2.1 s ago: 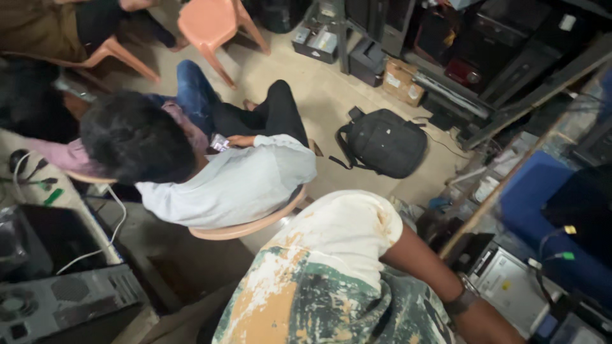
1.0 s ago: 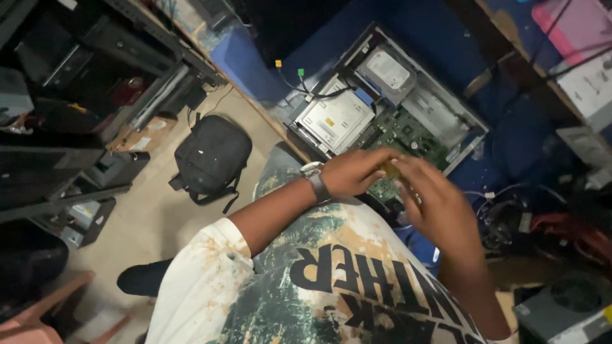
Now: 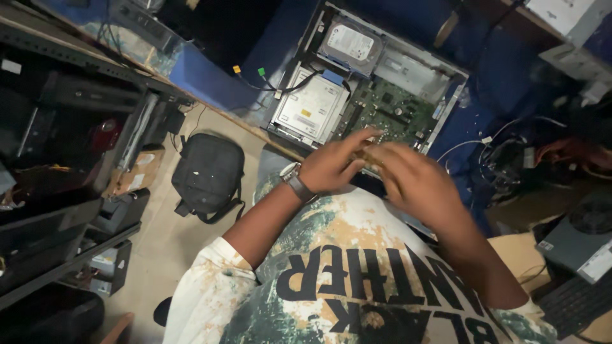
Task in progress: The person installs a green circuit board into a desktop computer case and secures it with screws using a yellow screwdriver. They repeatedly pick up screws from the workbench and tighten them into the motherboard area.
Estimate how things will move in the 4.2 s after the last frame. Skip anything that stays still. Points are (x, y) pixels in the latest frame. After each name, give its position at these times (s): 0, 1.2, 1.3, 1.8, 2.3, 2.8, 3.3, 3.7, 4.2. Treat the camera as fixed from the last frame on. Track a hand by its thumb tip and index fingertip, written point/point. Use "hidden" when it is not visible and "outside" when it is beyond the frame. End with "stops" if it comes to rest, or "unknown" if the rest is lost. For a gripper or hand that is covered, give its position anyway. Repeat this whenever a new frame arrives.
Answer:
yellow screwdriver: (368, 156) (362, 160) (366, 166) (345, 169) (313, 173) (257, 175) (258, 171) stops
left hand: (364, 163)/(378, 134) (351, 163)/(354, 155) (354, 166)/(354, 156) (346, 167)/(354, 158) (333, 168)/(333, 157) (292, 168)/(291, 163) stops
right hand: (376, 173)/(373, 149) (372, 176)/(366, 142) (364, 179)/(360, 141) (405, 150)/(407, 120) (360, 157)/(355, 150) (343, 160)/(346, 157) (340, 159)/(344, 155) stops

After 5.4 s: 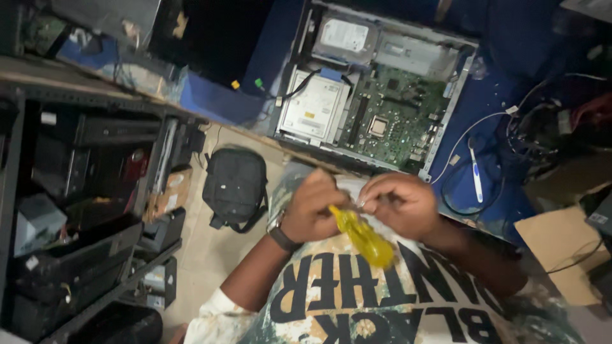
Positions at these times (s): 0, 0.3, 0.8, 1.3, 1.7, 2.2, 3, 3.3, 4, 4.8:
yellow screwdriver: (342, 218) (323, 234) (344, 227) (307, 166) (251, 135) (263, 131) (266, 129) (265, 129) (266, 128) (270, 126)
small silver screw: (360, 205) (345, 213) hidden hidden hidden hidden hidden hidden hidden hidden
left hand: (352, 216)/(343, 204) (344, 220)/(343, 209) (341, 208)/(346, 199) (307, 167)/(302, 160) (278, 152)/(274, 152) (283, 152)/(279, 152) stops
right hand: (366, 203)/(368, 199) (353, 215)/(355, 213) (361, 236)/(370, 212) (362, 142)/(370, 145) (347, 127)/(362, 134) (348, 124)/(357, 129) (348, 123)/(355, 127) (348, 124)/(357, 127) (354, 125)/(360, 130) (353, 124)/(361, 126)

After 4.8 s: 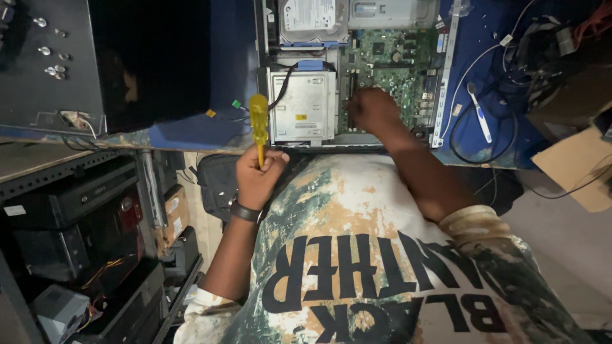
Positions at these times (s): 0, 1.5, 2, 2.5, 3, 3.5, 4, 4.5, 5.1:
yellow screwdriver: (260, 139) (265, 138) (261, 144) (267, 139) (282, 123) (286, 125) (291, 123) stops
left hand: (284, 159)/(280, 158) (288, 158)/(284, 157) (286, 163)/(283, 163) (288, 159)/(284, 161) (293, 144)/(290, 145) (294, 145)/(290, 146) (297, 145)/(291, 145) stops
right hand: (344, 103)/(352, 101) (410, 75)/(416, 70) (414, 72)/(419, 72) (410, 71)/(413, 63) (340, 111)/(353, 117) (340, 107)/(352, 114) (421, 77)/(421, 74) (420, 59)/(429, 27) (426, 53)/(430, 48)

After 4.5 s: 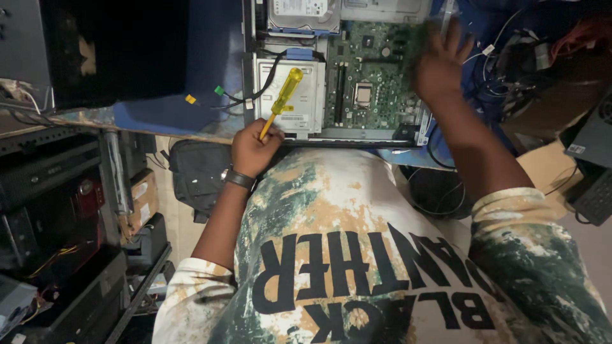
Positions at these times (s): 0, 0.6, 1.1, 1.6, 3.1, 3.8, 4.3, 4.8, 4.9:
yellow screwdriver: (275, 111) (275, 111) (274, 110) (276, 121) (392, 138) (387, 139) (384, 140) (405, 139) (434, 141)
small silver screw: hidden hidden hidden hidden (305, 112) (307, 106) (301, 107) (297, 101) (304, 104)
left hand: (278, 135)/(276, 135) (280, 134)/(275, 136) (278, 134)/(275, 134) (275, 144)/(274, 142) (294, 103)/(297, 93) (299, 109)/(300, 98) (293, 109)/(295, 100) (294, 106)/(296, 97) (301, 107)/(305, 98)
right hand: (408, 56)/(420, 24) (415, 50)/(419, 46) (410, 53)/(412, 44) (409, 103)/(410, 94) (434, 155)/(435, 151) (424, 156)/(423, 156) (420, 157)/(417, 156) (457, 159)/(458, 149) (496, 166)/(501, 159)

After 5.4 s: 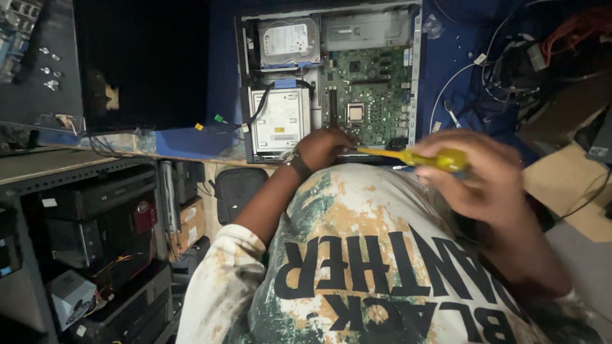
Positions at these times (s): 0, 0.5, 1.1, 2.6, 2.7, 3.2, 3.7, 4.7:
yellow screwdriver: (400, 155) (369, 148) (370, 147) (362, 151) (357, 152) (351, 149) stops
left hand: (345, 150)/(353, 146) (337, 148)/(357, 139) (336, 148)/(354, 142) (360, 162)/(364, 137) (360, 160)/(364, 132) (357, 157)/(359, 130) (356, 160)/(358, 126) (345, 158)/(339, 121)
right hand: (425, 169)/(427, 150) (368, 164)/(370, 140) (369, 159)/(370, 138) (348, 165)/(367, 144) (344, 168)/(358, 147) (336, 180)/(348, 155) (363, 166)/(351, 147) (347, 168)/(340, 143)

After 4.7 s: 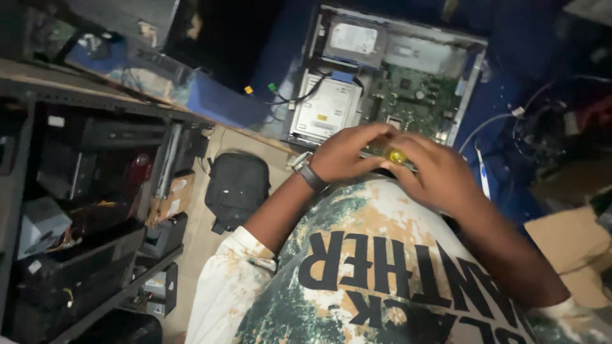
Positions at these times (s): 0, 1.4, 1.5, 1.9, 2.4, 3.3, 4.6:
yellow screwdriver: (395, 155) (483, 172) (481, 172) (490, 172) (486, 151) (474, 155) (481, 180)
small silver screw: hidden hidden hidden hidden (357, 89) (351, 99) hidden
left hand: (383, 161)/(390, 125) outside outside (241, 55)/(244, 57) (346, 97)/(354, 92) (345, 98)/(351, 95) (403, 149)/(417, 152)
right hand: (389, 168)/(389, 143) (528, 183)/(530, 178) (526, 182)/(528, 179) (569, 196)/(561, 193) (573, 193)/(573, 190) (557, 190)/(551, 190) (506, 205)/(533, 202)

